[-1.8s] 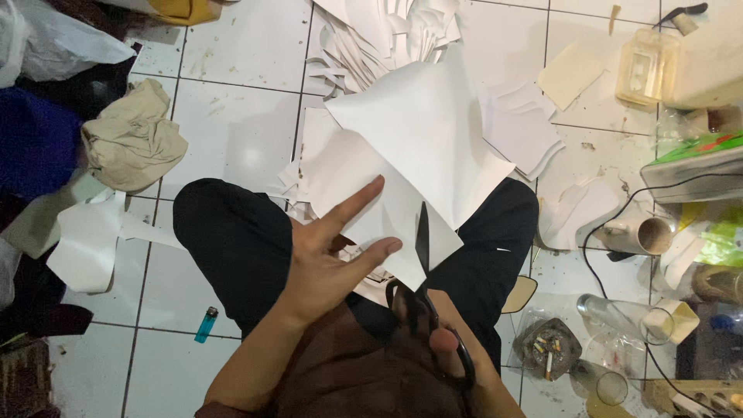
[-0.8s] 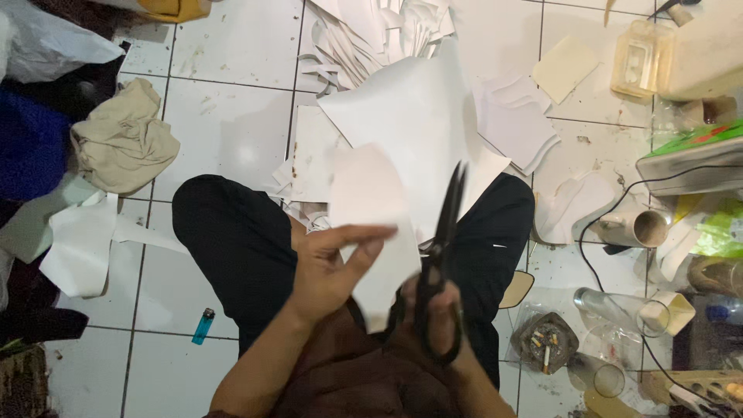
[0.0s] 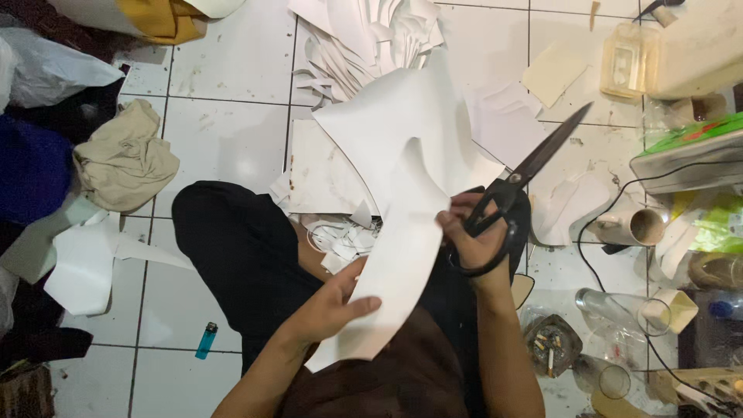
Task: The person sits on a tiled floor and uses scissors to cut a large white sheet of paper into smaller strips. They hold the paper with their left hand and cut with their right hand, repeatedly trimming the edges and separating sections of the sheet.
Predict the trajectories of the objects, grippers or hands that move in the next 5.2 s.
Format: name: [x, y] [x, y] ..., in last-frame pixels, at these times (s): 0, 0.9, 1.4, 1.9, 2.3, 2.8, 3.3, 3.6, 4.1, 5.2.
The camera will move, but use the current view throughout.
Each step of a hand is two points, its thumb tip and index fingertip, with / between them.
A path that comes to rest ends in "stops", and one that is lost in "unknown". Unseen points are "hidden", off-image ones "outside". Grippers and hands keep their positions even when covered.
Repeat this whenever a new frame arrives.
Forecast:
large black scissors: [509, 188] [468, 201] [463, 205] [461, 205] [460, 205] [501, 209] [476, 237] [443, 246] [423, 278] [410, 278]
large white paper sheet: [389, 125] [389, 125] [389, 125] [389, 125] [389, 125] [397, 153] [399, 174] [402, 171] [395, 156] [397, 167]
curved white paper piece: [392, 261] [338, 171] [350, 170] [354, 164] [352, 4] [347, 26] [347, 26] [347, 26] hidden hidden
left hand: [381, 302]/[385, 253] [440, 210]/[454, 209] [337, 192]/[321, 168] [345, 167]/[341, 151] [342, 42]/[329, 49] [400, 258]/[399, 239] [355, 176]/[374, 168] [357, 201]/[359, 199] [381, 219]/[374, 204] [397, 245]/[389, 214]
right hand: [443, 217]/[454, 208] [450, 238]/[461, 229] [448, 236]/[459, 233] [447, 233]/[459, 231] [448, 233]/[459, 231] [465, 213]/[478, 222] [422, 244]/[444, 253] [404, 252]/[421, 257] [417, 311]/[419, 307] [417, 305]/[403, 318]

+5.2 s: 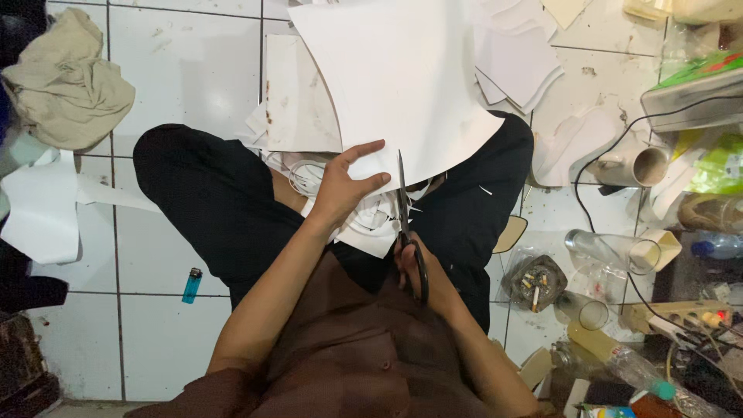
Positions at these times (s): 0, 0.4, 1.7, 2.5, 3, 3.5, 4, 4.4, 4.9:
large black scissors: [404, 221] [403, 223] [399, 216] [400, 205] [398, 194] [399, 192] [395, 176] [398, 175] [391, 157]
large white paper sheet: [397, 87] [392, 89] [397, 92] [397, 83] [392, 74] [395, 76] [395, 70] [396, 66] [390, 63]
left hand: [391, 186]/[381, 150] [391, 188]/[382, 151] [384, 174]/[374, 140] [380, 159]/[368, 126] [379, 161]/[367, 129] [376, 145]/[363, 115] [374, 150]/[360, 120] [370, 134]/[353, 105] [367, 137]/[349, 108]
right hand: [412, 249]/[395, 262] [400, 248]/[395, 276] [399, 242]/[396, 270] [398, 230]/[400, 263] [397, 204]/[397, 246] [397, 213]/[401, 246] [395, 187]/[398, 235] [398, 193]/[404, 229] [394, 169]/[398, 210]

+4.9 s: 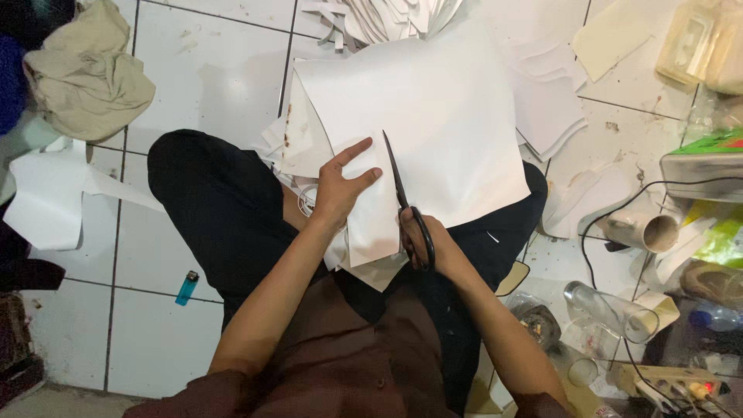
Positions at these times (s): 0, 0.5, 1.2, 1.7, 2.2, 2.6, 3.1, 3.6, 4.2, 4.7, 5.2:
large black scissors: [403, 200] [401, 187] [397, 172] [391, 165] [387, 152] [379, 145] [371, 145] [494, 173] [538, 254] [415, 349] [438, 324]
large white paper sheet: [416, 130] [415, 129] [411, 123] [409, 121] [408, 118] [414, 120] [442, 129] stops
white paper strip with pencil lines: hidden hidden hidden hidden hidden hidden [339, 168] [405, 195] [391, 277] [372, 269] [401, 276]
left hand: [381, 179]/[367, 146] [379, 170]/[362, 136] [375, 172]/[358, 138] [373, 173]/[358, 141] [374, 176]/[358, 144] [374, 181]/[359, 148] [368, 190]/[355, 154] [380, 243]/[388, 214] [392, 305]/[390, 283] [364, 288]/[345, 276] [389, 292]/[381, 258]
right hand: [404, 212]/[402, 253] [402, 207]/[411, 247] [400, 186]/[409, 227] [391, 177]/[404, 219] [388, 166]/[405, 205] [376, 161]/[396, 194] [367, 162]/[386, 189] [394, 226]/[415, 189] [435, 289]/[447, 261] outside/[394, 350] [472, 412]/[403, 380]

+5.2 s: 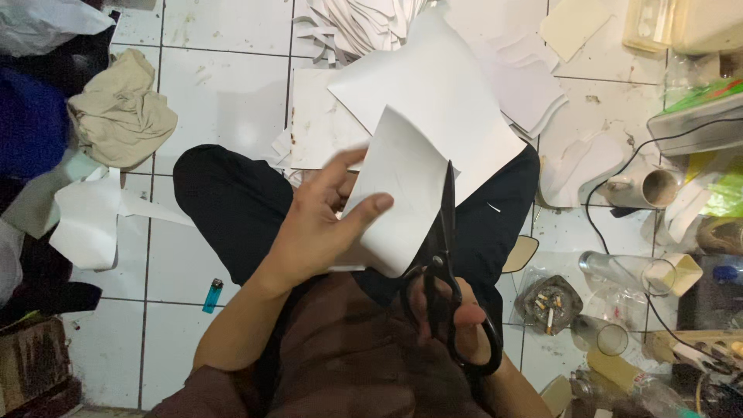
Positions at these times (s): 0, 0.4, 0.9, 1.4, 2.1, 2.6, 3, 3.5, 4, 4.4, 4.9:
large black scissors: [441, 255] [435, 269] [431, 267] [429, 259] [433, 265] [438, 261] [435, 261] [436, 260] [440, 261] [430, 249] [431, 251]
white paper strip with pencil lines: [397, 195] [389, 209] [389, 207] [387, 207] [406, 228] [412, 226] [411, 225] [413, 228] [369, 231] [349, 245] [358, 240]
left hand: [387, 205]/[379, 186] [381, 209]/[379, 212] [383, 210]/[373, 222] [383, 202]/[373, 212] [400, 195]/[385, 206] [403, 194]/[387, 213] [405, 195]/[387, 214] [415, 193]/[397, 215] [401, 193]/[407, 212] [405, 207]/[406, 233] [405, 202]/[407, 227]
right hand: [480, 320]/[418, 317] [452, 326]/[420, 301] [457, 331]/[415, 305] [437, 317]/[433, 319] [447, 314]/[393, 291] [418, 304]/[385, 295] [430, 315]/[417, 321] [411, 292]/[405, 289] [432, 305]/[429, 302] [449, 316]/[425, 305] [441, 308]/[428, 308]

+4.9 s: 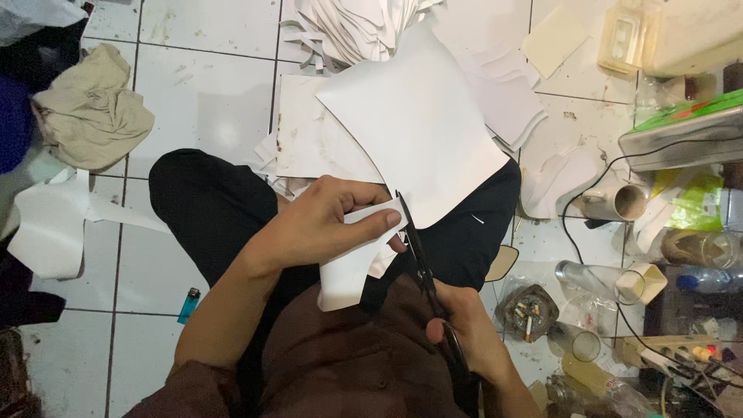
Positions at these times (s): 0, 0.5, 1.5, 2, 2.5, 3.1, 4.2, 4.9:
large black scissors: [423, 267] [420, 244] [437, 226] [409, 259] [412, 253] [422, 244] [407, 263] [406, 259]
white paper strip with pencil lines: [351, 258] [342, 221] [323, 177] [332, 184] [338, 178] [340, 160] [344, 118] [379, 162]
left hand: [399, 221]/[400, 245] [275, 130]/[298, 132] [369, 197]/[340, 167] [382, 203]/[365, 176] [388, 203]/[374, 176] [384, 195]/[369, 165] [362, 200]/[342, 123] [386, 222]/[374, 150]
right hand: [433, 328]/[417, 323] [382, 313]/[401, 280] [439, 286]/[404, 238] [390, 290]/[389, 284] [393, 283]/[404, 292] [417, 294]/[404, 290] [417, 316]/[385, 276] [415, 318]/[408, 304]

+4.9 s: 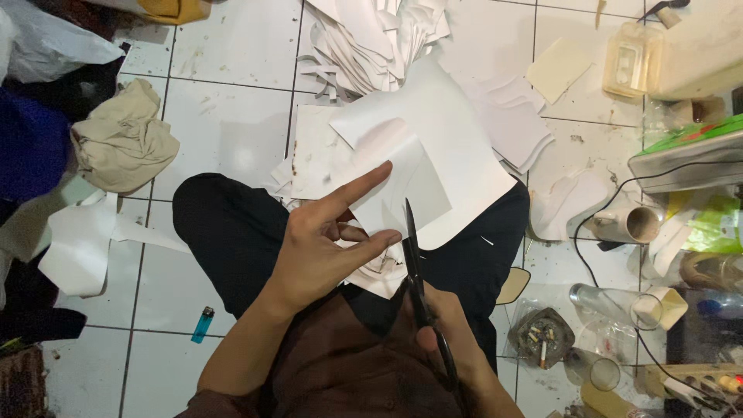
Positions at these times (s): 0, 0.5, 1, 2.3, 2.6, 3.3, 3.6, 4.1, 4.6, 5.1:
large black scissors: [416, 279] [411, 276] [422, 276] [426, 267] [447, 253] [540, 228] [481, 233] [421, 274] [404, 277] [405, 276]
white paper strip with pencil lines: [389, 186] [379, 186] [385, 200] [382, 204] [385, 233] [381, 173] [391, 230] [331, 163] [346, 187] [348, 184]
left hand: [396, 242]/[384, 175] [381, 228]/[359, 154] [398, 238]/[377, 178] [417, 252]/[382, 193] [399, 262]/[399, 233] [310, 239]/[325, 228] [409, 233]/[398, 199] [373, 218]/[352, 159] [384, 233]/[370, 177] [385, 232]/[370, 175]
right hand: [424, 336]/[418, 324] [417, 328]/[422, 338] [421, 313]/[424, 322] [412, 301]/[411, 317] [434, 303]/[443, 294] [459, 231]/[495, 213] [402, 252]/[426, 244] [413, 312]/[398, 302] [410, 340]/[401, 328] [411, 339]/[387, 320]

